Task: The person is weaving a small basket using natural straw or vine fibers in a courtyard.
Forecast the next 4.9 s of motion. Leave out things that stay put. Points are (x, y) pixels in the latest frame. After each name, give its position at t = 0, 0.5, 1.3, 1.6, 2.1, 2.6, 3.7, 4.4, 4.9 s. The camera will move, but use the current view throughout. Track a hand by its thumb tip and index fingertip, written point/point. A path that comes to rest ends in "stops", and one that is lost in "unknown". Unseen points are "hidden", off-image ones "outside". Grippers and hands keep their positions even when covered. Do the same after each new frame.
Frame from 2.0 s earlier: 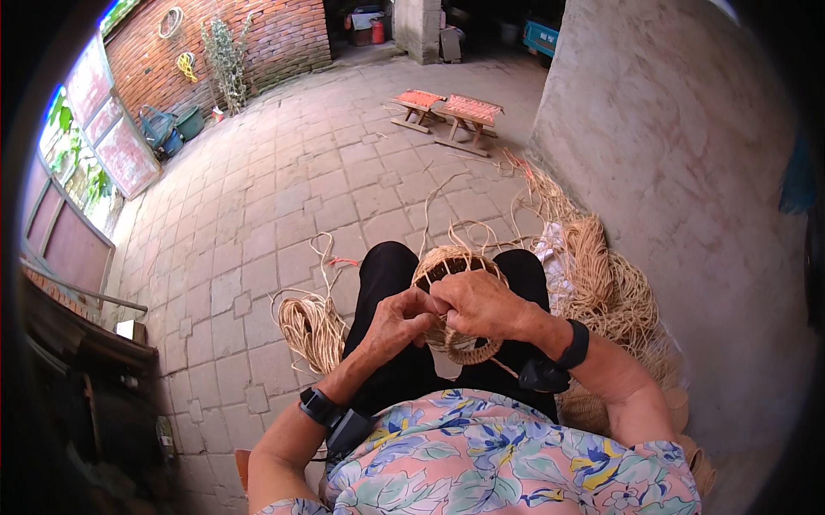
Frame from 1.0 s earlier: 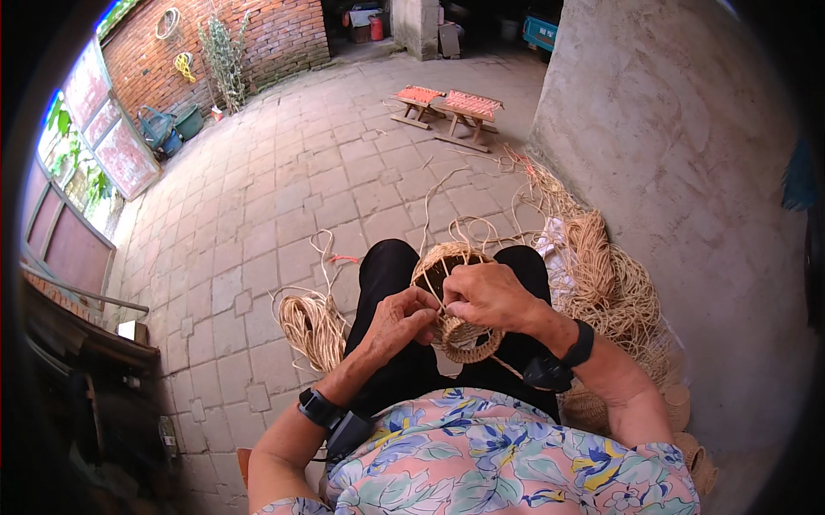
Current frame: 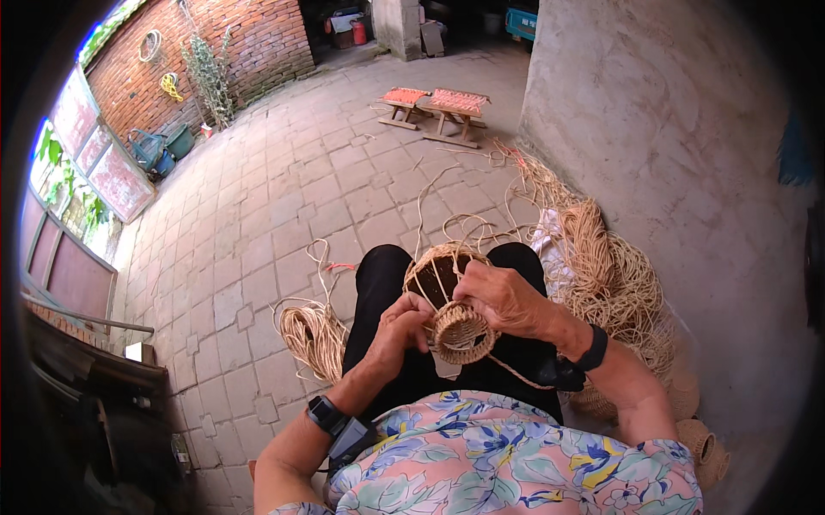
long straw weaving cord: (508, 370) (509, 361) (505, 363) (503, 368) (488, 288) (476, 244) (473, 307) (454, 322) (506, 324)
left hand: (424, 314)/(429, 314) (418, 291)/(419, 279) (421, 324)/(426, 322) (419, 326)/(422, 317) (422, 319)/(424, 309) (442, 299)/(438, 296) (441, 319)/(436, 319) (424, 317)/(429, 326) (409, 307)/(415, 313)
right hand: (468, 303)/(467, 300) (493, 288)/(489, 279) (447, 246)/(470, 245) (423, 245)/(425, 247) (529, 252)/(522, 258) (470, 250)/(462, 251) (506, 281)/(493, 271) (471, 325)/(467, 325) (532, 338)/(525, 343)

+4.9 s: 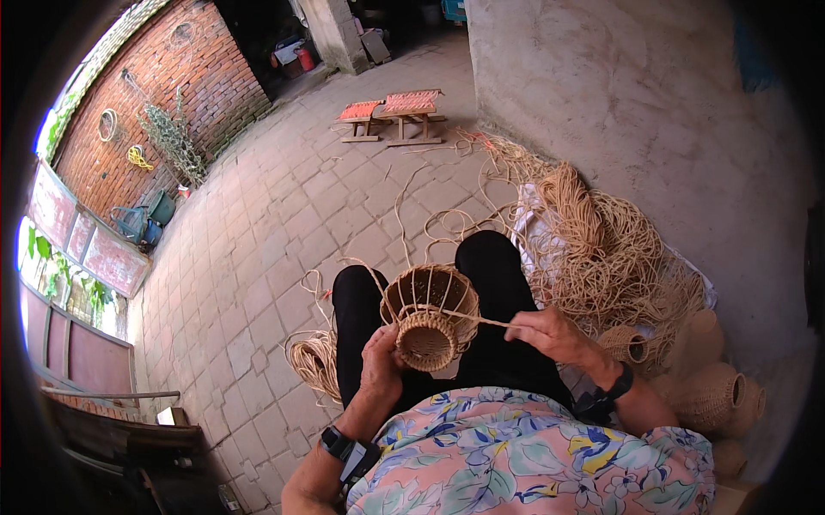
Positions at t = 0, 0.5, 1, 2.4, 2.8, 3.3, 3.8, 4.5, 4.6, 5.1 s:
long straw weaving cord: (487, 321) (493, 317) (422, 322) (430, 323) (458, 305) (522, 310) (443, 319) (515, 288) stops
left hand: (392, 325)/(400, 329) (391, 335)/(405, 339) (407, 342)/(420, 342) (421, 336)/(421, 330) (421, 321)/(418, 315) (435, 327)/(431, 318) (419, 330)/(414, 325) (442, 320)/(438, 316) (443, 323)/(439, 318) (425, 326)/(422, 327)
right hand: (516, 329)/(512, 335) (519, 302)/(519, 292) (424, 302)/(435, 306) (431, 310)/(421, 286) (478, 288)/(473, 290) (433, 292)/(432, 291) (454, 297)/(444, 288) (448, 292)/(450, 290) (447, 293)/(450, 291) (434, 291)/(430, 275)

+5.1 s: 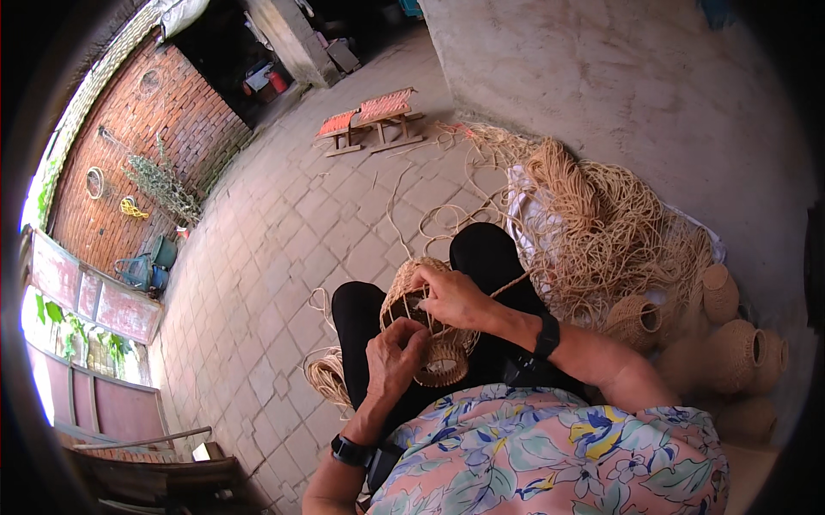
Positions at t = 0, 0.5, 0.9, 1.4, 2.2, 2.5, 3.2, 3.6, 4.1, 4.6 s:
small woven basket: (429, 319) (423, 320) (429, 318) (413, 314) (414, 312) (419, 311) stops
long straw weaving cord: (509, 285) (446, 337) (485, 278) (450, 246) (455, 257) (461, 295) (436, 282) (431, 287) (469, 258) (447, 320)
left hand: (421, 333)/(420, 334) (420, 334)/(424, 334) (417, 338)/(424, 338) (408, 339)/(414, 340) (415, 336)/(421, 331) (413, 337)/(423, 331) (416, 337)/(422, 332) (418, 336)/(423, 334) (412, 342)/(419, 337) (401, 350)/(409, 345)
right hand: (425, 296)/(419, 282) (464, 339)/(472, 329) (462, 295)/(449, 306) (397, 293)/(391, 292) (415, 321)/(409, 299) (481, 307)/(476, 299) (454, 289)/(450, 281) (432, 283)/(433, 283) (436, 305)/(440, 295) (456, 325)/(459, 316)

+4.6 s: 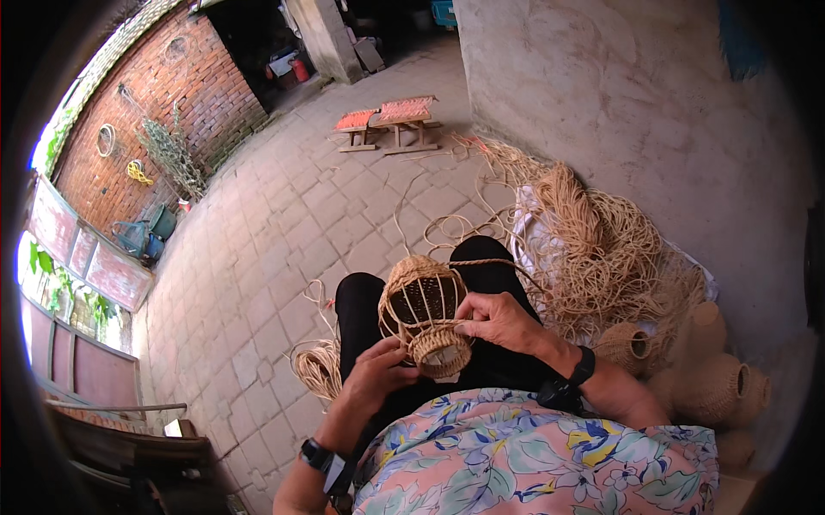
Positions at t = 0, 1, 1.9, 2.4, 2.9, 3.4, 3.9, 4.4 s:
long straw weaving cord: (451, 322) (368, 329) (450, 294) (424, 284) (489, 265) (491, 273) (442, 293) (502, 328)
left hand: (401, 347)/(409, 343) (188, 380)/(182, 376) (423, 350)/(414, 326) (434, 352)/(420, 331) (433, 352)/(416, 331) (433, 353)/(418, 332) (433, 352)/(417, 332) (424, 353)/(426, 325)
right hand: (460, 328)/(462, 320) (483, 289)/(491, 292) (483, 288)/(492, 289) (440, 295)/(449, 274) (559, 256)/(562, 243) (618, 260)/(621, 267) (469, 291)/(473, 289) (549, 314)/(539, 320)

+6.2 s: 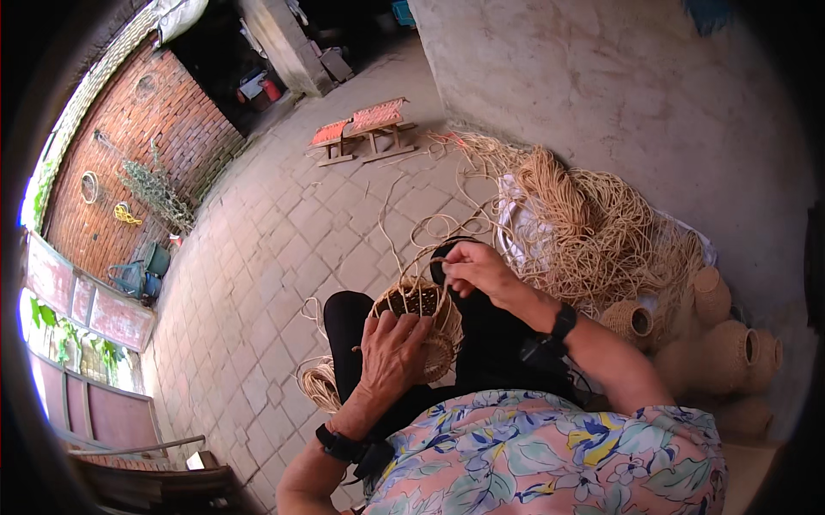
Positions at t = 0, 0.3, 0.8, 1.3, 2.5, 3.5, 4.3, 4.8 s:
long straw weaving cord: (442, 287) (431, 271) (429, 238) (436, 302) (433, 306) (408, 306) (474, 277) (479, 299)
left hand: (421, 347)/(429, 322) (423, 340)/(425, 325) (421, 350)/(413, 331) (422, 348)/(414, 324) (421, 351)/(421, 324) (340, 322)/(340, 322) (390, 357)/(382, 338) (410, 356)/(395, 339)
right hand: (447, 267)/(450, 270) (431, 298)/(435, 291) (411, 302)/(410, 295) (455, 304)/(458, 295) (447, 311)/(445, 308) (441, 302)/(454, 299) (513, 263)/(520, 265) (509, 293)/(514, 290)

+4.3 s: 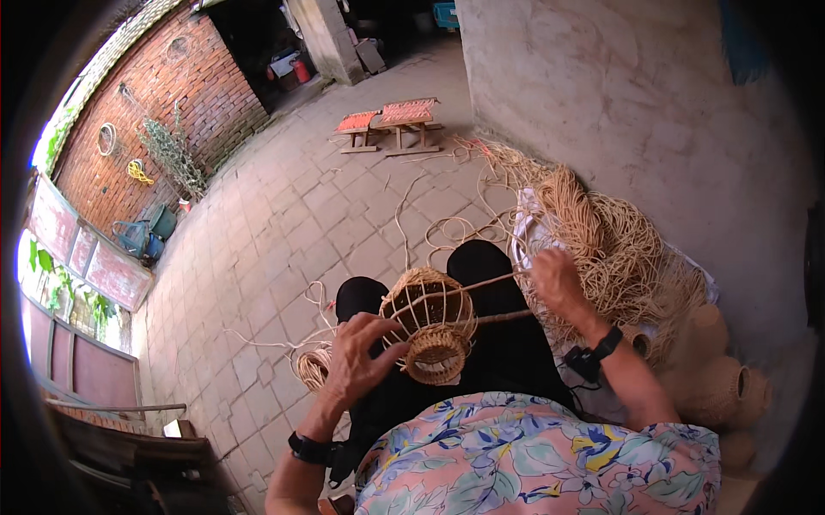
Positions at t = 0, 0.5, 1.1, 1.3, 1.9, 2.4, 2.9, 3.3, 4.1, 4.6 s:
long straw weaving cord: (490, 282) (493, 304) (497, 296) (502, 295) (504, 297) (483, 303) (503, 318) (488, 275) (461, 248) (448, 295)
left hand: (403, 348)/(396, 328) (422, 350)/(409, 331) (424, 348)/(412, 331) (425, 348)/(413, 331) (427, 347)/(414, 330) (425, 350)/(414, 332) (436, 347)/(459, 319) (433, 344)/(437, 308) (430, 342)/(427, 315) (425, 343)/(420, 309)
right hand: (529, 272)/(536, 276) (523, 302)/(528, 299) (546, 288)/(559, 294) (605, 276)/(611, 275) (610, 278)/(616, 281) (509, 302)/(519, 304) (579, 287)/(577, 296) (476, 279)/(458, 288) (422, 295)/(421, 295) (460, 297)/(457, 297)

